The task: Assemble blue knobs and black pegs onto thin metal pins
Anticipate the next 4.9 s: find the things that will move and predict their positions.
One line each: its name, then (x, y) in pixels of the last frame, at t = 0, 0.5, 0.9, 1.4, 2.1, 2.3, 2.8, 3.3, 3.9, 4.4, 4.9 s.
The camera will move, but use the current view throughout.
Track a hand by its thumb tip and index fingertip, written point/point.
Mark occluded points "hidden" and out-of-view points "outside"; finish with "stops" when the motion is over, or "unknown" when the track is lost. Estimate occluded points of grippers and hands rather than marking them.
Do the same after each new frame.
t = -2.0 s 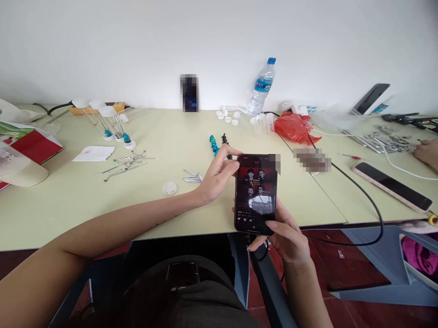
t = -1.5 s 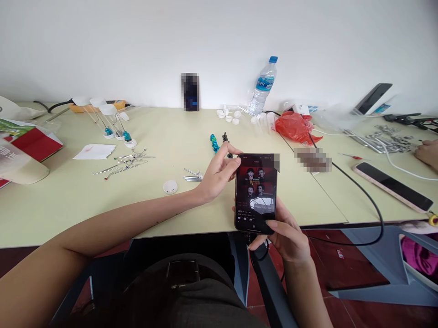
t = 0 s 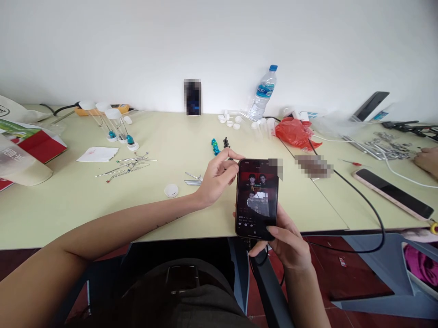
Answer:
left hand: (241, 165)/(242, 163) (238, 162)/(242, 163) (244, 164)/(243, 164) (246, 185)/(247, 159) (246, 194)/(247, 156) (249, 203)/(248, 155) (251, 202)/(250, 156) (242, 163)/(240, 164) (240, 162)/(241, 163) (241, 168)/(243, 163) (250, 229)/(248, 162)

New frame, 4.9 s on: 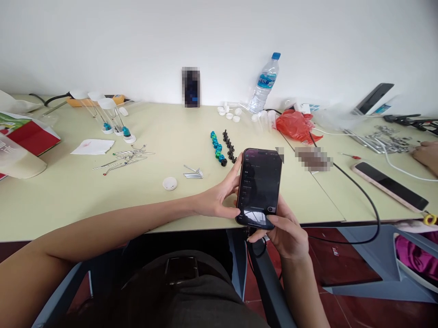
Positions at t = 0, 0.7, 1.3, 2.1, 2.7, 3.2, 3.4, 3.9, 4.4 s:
left hand: (250, 221)/(248, 154) (243, 166)/(240, 157) (238, 169)/(245, 152) (239, 184)/(240, 148) (239, 187)/(240, 148) (241, 188)/(241, 148) (240, 188)/(241, 149) (241, 185)/(239, 146) (241, 182)/(239, 146)

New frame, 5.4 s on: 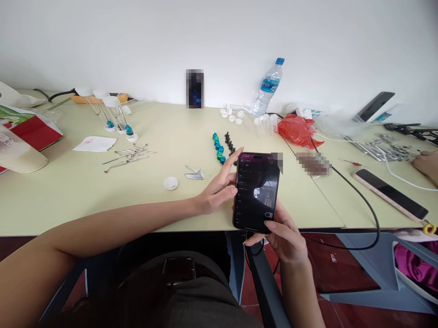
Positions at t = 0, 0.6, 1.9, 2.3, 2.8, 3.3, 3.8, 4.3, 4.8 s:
left hand: (243, 189)/(241, 149) (247, 194)/(242, 149) (241, 174)/(243, 152) (247, 185)/(242, 152) (244, 178)/(242, 152) (252, 204)/(244, 150) (239, 172)/(242, 151) (240, 175)/(243, 154) (241, 182)/(244, 161)
right hand: (266, 221)/(259, 189) (266, 222)/(261, 187) (263, 221)/(259, 187) (263, 220)/(258, 187) (263, 220)/(258, 187) (270, 215)/(260, 186) (273, 208)/(259, 185) (264, 213)/(260, 190) (235, 218)/(282, 188)

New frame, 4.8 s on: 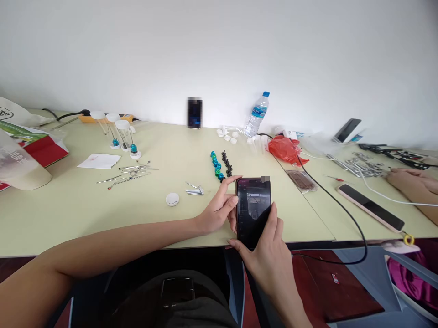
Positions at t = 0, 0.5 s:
left hand: (239, 197)/(240, 178) (242, 202)/(253, 191)
right hand: (234, 233)/(275, 203) (244, 237)/(266, 200)

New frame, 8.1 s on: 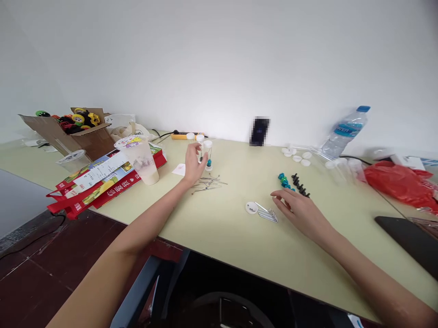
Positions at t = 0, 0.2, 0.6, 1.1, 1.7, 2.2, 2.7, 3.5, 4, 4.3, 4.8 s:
blue knob: hidden hidden hidden hidden (287, 195) (258, 197) (252, 196) stops
thin metal pin: hidden hidden hidden hidden hidden (246, 178) (244, 179) (239, 182) (239, 180) (239, 183) (235, 189)
left hand: (207, 151)/(202, 145) (208, 155)/(201, 146) (213, 163)/(208, 154) (223, 176)/(223, 180) (222, 178)/(226, 182) (246, 174)/(244, 176) (247, 180)/(244, 181) (243, 180)/(243, 181) (243, 180)/(245, 178) (245, 181)/(244, 184) (241, 178)/(241, 181)
right hand: (276, 199)/(272, 200) (275, 202)/(272, 205) (273, 206)/(269, 211) (294, 203)/(301, 209) (288, 196)/(285, 196) (261, 197)/(255, 191) (260, 194)/(256, 192) (260, 196)/(255, 194) stops

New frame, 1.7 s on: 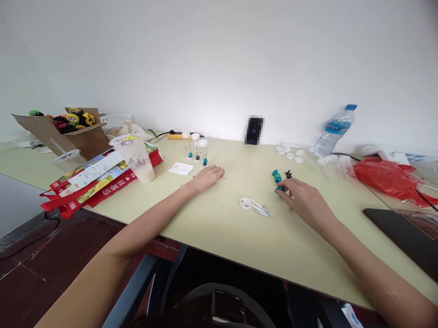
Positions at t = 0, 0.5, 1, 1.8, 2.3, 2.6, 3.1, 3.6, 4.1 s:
blue knob: (280, 190) (253, 193) (246, 192) stops
thin metal pin: hidden (241, 174) (239, 176) (234, 178) (234, 177) (234, 180) (231, 186) (235, 183) (235, 183)
left hand: (218, 176)/(221, 180) (240, 171)/(239, 172) (241, 176)/(239, 178) (237, 177)/(238, 178) (237, 177)/(240, 175) (240, 178)/(239, 181) (235, 175)/(236, 178) stops
right hand: (281, 191)/(279, 191) (255, 193)/(249, 188) (255, 190)/(251, 188) (254, 192)/(250, 191) stops

